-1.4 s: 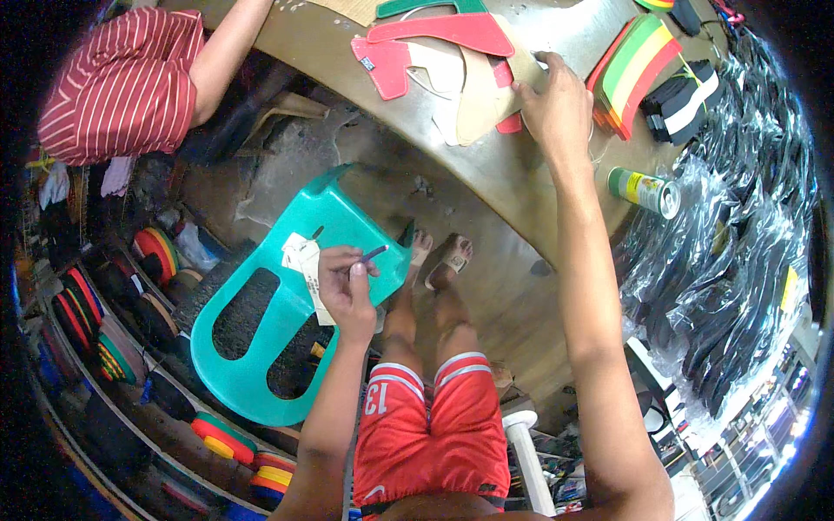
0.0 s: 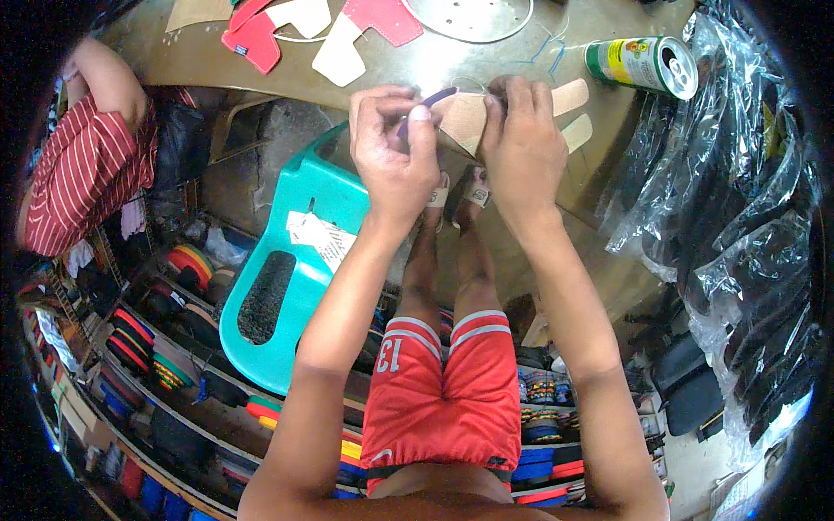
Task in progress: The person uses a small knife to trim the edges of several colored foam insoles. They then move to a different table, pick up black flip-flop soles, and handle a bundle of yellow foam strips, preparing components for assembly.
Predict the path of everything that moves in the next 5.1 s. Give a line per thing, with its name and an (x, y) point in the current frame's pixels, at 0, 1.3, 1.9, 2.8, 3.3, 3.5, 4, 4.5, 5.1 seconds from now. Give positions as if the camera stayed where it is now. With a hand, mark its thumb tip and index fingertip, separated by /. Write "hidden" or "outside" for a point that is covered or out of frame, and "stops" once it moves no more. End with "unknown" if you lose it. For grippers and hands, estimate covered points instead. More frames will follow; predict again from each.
purple thread snips: (427, 104) (442, 107) (403, 100) (408, 105) (412, 106) (411, 104) (408, 101) (405, 103) (412, 100)
green and red sandal upper with tan backing: (480, 120) (483, 130) (448, 116) (451, 114) (450, 116) (451, 116) (462, 120) (480, 129) (475, 130)
left hand: (421, 109)/(414, 107) (442, 103)/(435, 100) (397, 103)/(392, 102) (409, 103)/(403, 102) (412, 104)/(406, 103) (411, 101)/(405, 100) (409, 102)/(401, 102) (408, 103)/(400, 103) (413, 99)/(408, 100)
right hand: (494, 105)/(497, 84) (483, 93)/(492, 84) (461, 104)/(463, 91) (456, 83)/(466, 76) (454, 82)/(465, 76) (452, 81)/(464, 77) (472, 70)/(485, 69) (523, 69)/(529, 57) (498, 69)/(504, 54)

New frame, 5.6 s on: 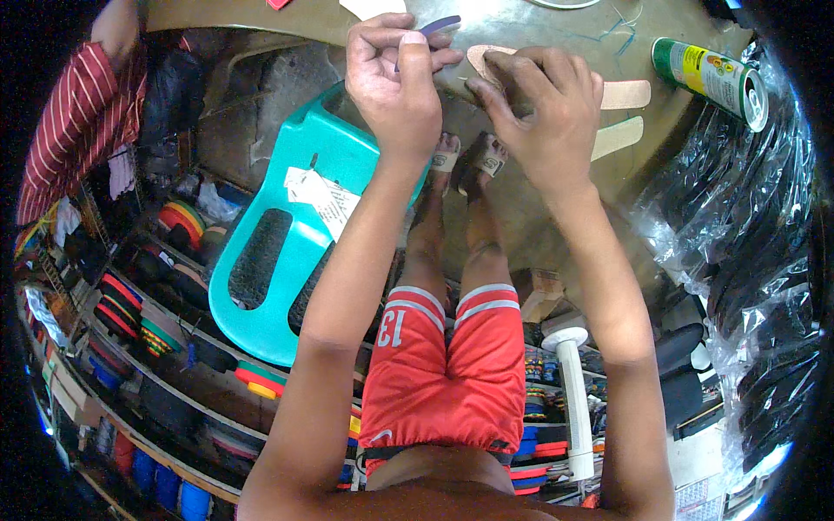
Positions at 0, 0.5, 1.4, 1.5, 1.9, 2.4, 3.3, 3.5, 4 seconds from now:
purple thread snips: (429, 29) (431, 29) (405, 47) (404, 48) (486, 50) (536, 58) (534, 53) (534, 48) (543, 57)
green and red sandal upper with tan backing: (513, 86) (543, 91) (516, 146) (521, 149) (517, 102) (545, 105) (549, 103) stops
left hand: (412, 34)/(407, 29) (412, 31)/(405, 28) (384, 56)/(383, 53) (381, 58)/(380, 54) (465, 51)/(462, 47) (534, 61)/(525, 55) (538, 47)/(528, 42) (532, 43)/(522, 45) (542, 50)/(535, 50)
right hand: (485, 82)/(493, 61) (492, 79)/(501, 69) (517, 85)/(499, 65) (520, 97)/(498, 78) (561, 69)/(565, 61) (572, 70)/(581, 61) (586, 73)/(588, 75) (586, 68)/(599, 65) (592, 66)/(598, 66)

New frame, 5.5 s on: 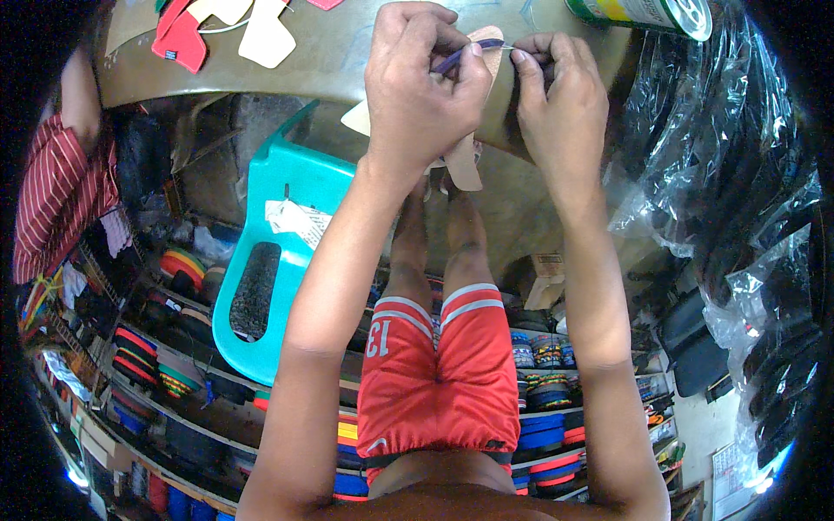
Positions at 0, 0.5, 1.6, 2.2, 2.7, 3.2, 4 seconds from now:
purple thread snips: (467, 52) (460, 36) (394, 59) (375, 46) (194, 166) (321, 73) (399, 62)
green and red sandal upper with tan backing: (469, 98) (478, 82) (453, 61) (443, 59) (392, 155) (448, 80) (455, 79)
left hand: (467, 47)/(456, 36) (450, 29)/(440, 20) (386, 58)/(381, 59) (353, 55)/(349, 54) (184, 181)/(190, 168) (305, 88)/(298, 85) (394, 64)/(388, 62)
right hand: (521, 54)/(531, 48) (549, 53)/(556, 48) (488, 79)/(495, 66) (465, 67)/(452, 20) (504, 143)/(509, 128) (518, 122)/(533, 92) (536, 130)/(536, 111)

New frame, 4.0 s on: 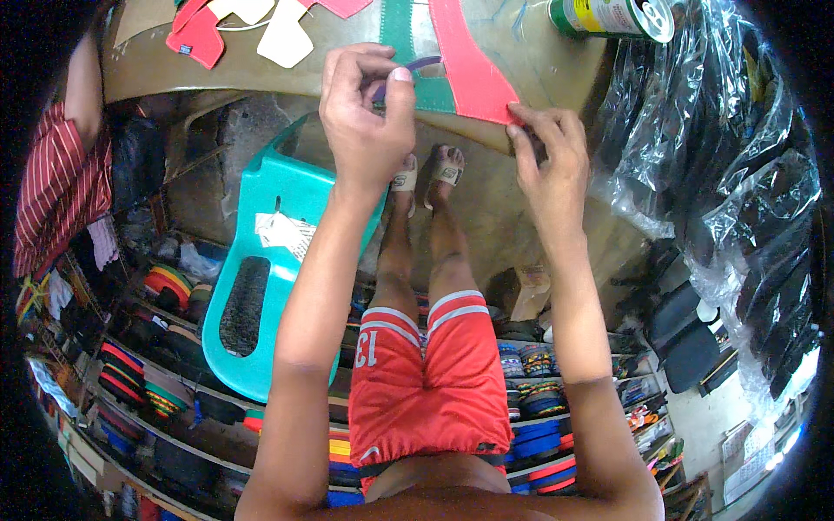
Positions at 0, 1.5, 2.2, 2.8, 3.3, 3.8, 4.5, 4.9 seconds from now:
purple thread snips: (407, 69) (467, 117) (466, 128) (468, 112) (473, 129) (483, 116) (489, 120) (460, 81)
green and red sandal upper with tan backing: (453, 86) (462, 70) (465, 71) (469, 70) (473, 73) (478, 73) (483, 75) (463, 86)
left hand: (402, 71)/(396, 68) (468, 114)/(462, 107) (468, 124)/(460, 118) (464, 108)/(461, 104) (478, 124)/(470, 115) (483, 117)/(474, 109) (490, 115)/(481, 108) (448, 85)/(441, 85)

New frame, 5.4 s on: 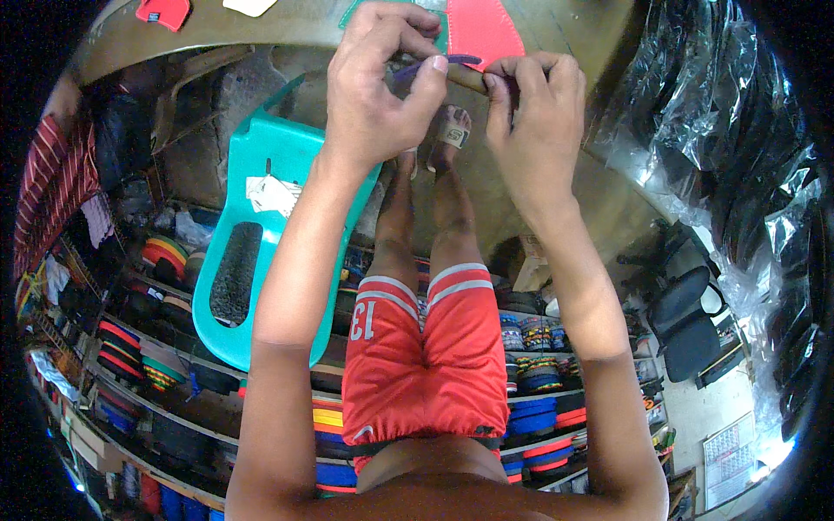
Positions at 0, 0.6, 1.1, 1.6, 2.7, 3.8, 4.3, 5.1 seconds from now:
purple thread snips: (438, 63) (446, 63) (459, 77) (438, 54) (304, 205) (376, 18) (387, 38) (394, 35)
yellow and red sandal upper with tan backing: (250, 5) (250, 5) (250, 5) (250, 5) outside (435, 24) stops
left hand: (435, 57)/(431, 51) (446, 59)/(439, 54) (456, 73)/(449, 67) (436, 53)/(420, 50) (296, 210)/(295, 207) (371, 11)/(368, 10) (383, 26)/(380, 31) (394, 24)/(380, 23)
right hand: (496, 86)/(503, 71) (505, 95)/(520, 71) (509, 87)/(518, 77) (506, 85)/(532, 65) outside (446, 44)/(449, 27) (450, 43)/(456, 26) (454, 29)/(461, 16)

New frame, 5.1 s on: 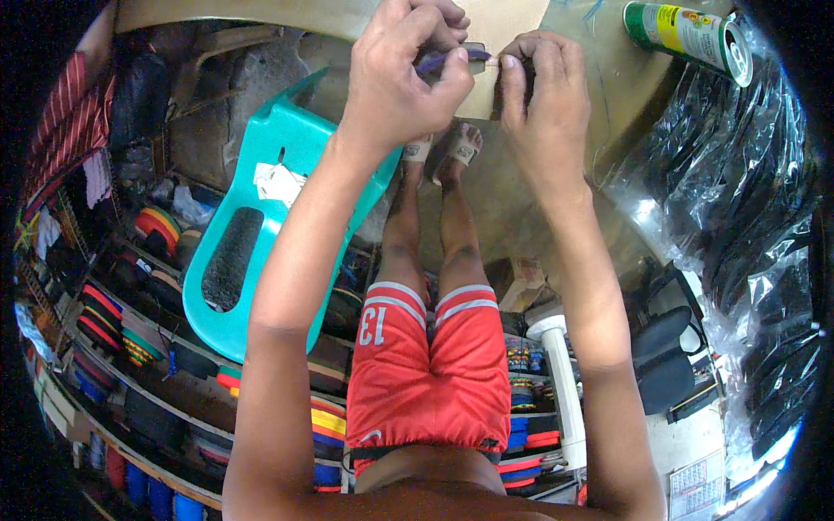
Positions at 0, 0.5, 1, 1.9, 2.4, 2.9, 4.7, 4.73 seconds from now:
purple thread snips: (455, 56) (456, 56) (450, 50) (434, 26) (445, 57) (487, 53) (460, 48) (459, 48)
yellow and red sandal upper with tan backing: (489, 55) (493, 54) (504, 51) (488, 39) (495, 52) (512, 48) (487, 56) (486, 56)
left hand: (456, 45)/(444, 42) (457, 46)/(445, 40) (449, 40)/(438, 37) (425, 21)/(426, 25) (446, 45)/(435, 43) (482, 44)/(475, 37) (458, 40)/(453, 35) (458, 40)/(452, 35)
right hand: (506, 61)/(515, 50) (510, 63)/(516, 50) (527, 65)/(535, 49) (483, 70)/(497, 41) (536, 56)/(538, 50) (525, 79)/(538, 57) (506, 53)/(517, 45) (505, 52)/(517, 44)

